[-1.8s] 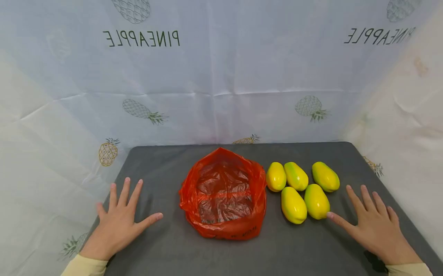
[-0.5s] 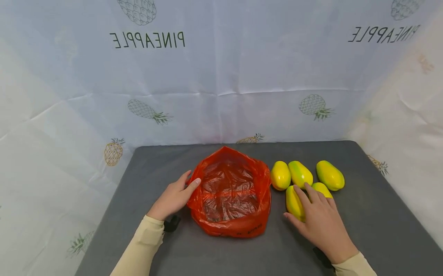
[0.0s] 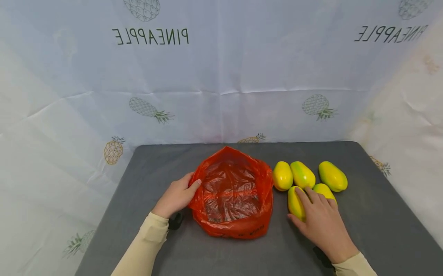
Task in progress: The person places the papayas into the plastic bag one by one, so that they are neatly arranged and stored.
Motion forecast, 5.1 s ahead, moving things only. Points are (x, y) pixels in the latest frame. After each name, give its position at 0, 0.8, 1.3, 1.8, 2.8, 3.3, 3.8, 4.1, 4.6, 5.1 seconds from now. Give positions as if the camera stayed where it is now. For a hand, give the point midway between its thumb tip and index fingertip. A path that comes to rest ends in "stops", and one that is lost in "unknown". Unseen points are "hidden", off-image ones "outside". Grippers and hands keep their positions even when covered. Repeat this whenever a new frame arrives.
yellow-green papaya: (297, 203) (294, 200) (287, 186) (257, 176) (217, 175) stops
right hand: (293, 205) (291, 203) (284, 191) (253, 176) (211, 177) (208, 178) (208, 179) (209, 179) (224, 175) (293, 161)

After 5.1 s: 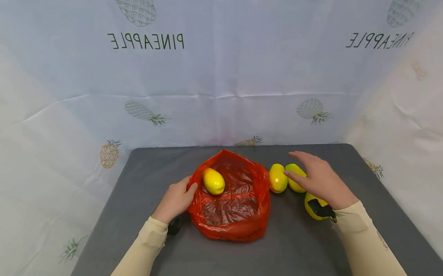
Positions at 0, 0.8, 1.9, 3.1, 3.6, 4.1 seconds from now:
yellow-green papaya: (326, 181) (326, 181) (326, 178) (333, 174) (332, 171) (324, 169)
right hand: (288, 165) (331, 167) (329, 172) (337, 170) (336, 166) (326, 166)

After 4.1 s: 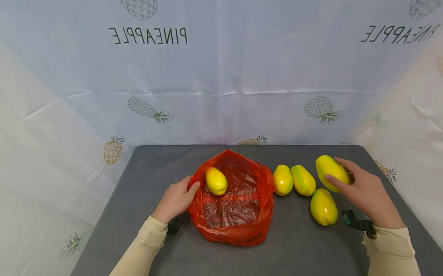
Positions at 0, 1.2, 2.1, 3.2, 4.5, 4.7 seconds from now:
yellow-green papaya: (332, 173) (234, 180) (212, 202) (212, 210) (215, 212) (215, 212)
right hand: (335, 169) (230, 179) (206, 204) (206, 212) (252, 188) (279, 188)

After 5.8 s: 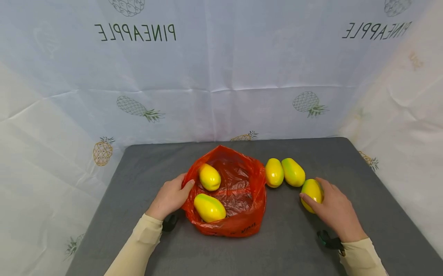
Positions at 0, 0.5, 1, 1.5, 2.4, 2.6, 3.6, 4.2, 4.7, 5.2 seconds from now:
yellow-green papaya: (312, 195) (313, 196) (314, 184) (291, 164) (225, 165) (222, 166) (216, 167) (216, 167) (216, 168) (223, 170)
right hand: (312, 188) (313, 190) (313, 179) (288, 160) (222, 166) (219, 167) (213, 169) (213, 170) (214, 171) (231, 161)

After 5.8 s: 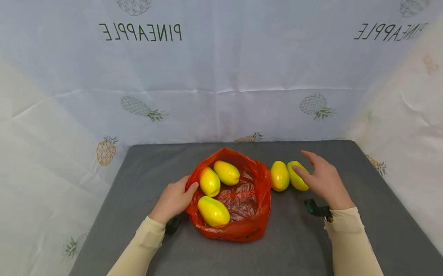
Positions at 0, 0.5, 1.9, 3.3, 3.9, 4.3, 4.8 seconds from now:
yellow-green papaya: (298, 176) (298, 175) (299, 175) (306, 173) (307, 170) (304, 170) (291, 166)
right hand: (298, 160) (300, 166) (301, 171) (309, 168) (309, 165) (306, 165) (291, 162)

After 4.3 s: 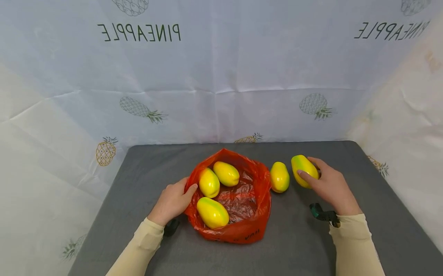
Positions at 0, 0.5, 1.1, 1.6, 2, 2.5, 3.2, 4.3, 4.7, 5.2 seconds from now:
yellow-green papaya: (305, 171) (291, 166) (246, 170) (238, 192) (236, 201) (239, 209) (239, 213) (243, 213) stops
right hand: (307, 166) (291, 163) (243, 170) (234, 193) (234, 204) (237, 213) (237, 218) (250, 177) (278, 161) (281, 164)

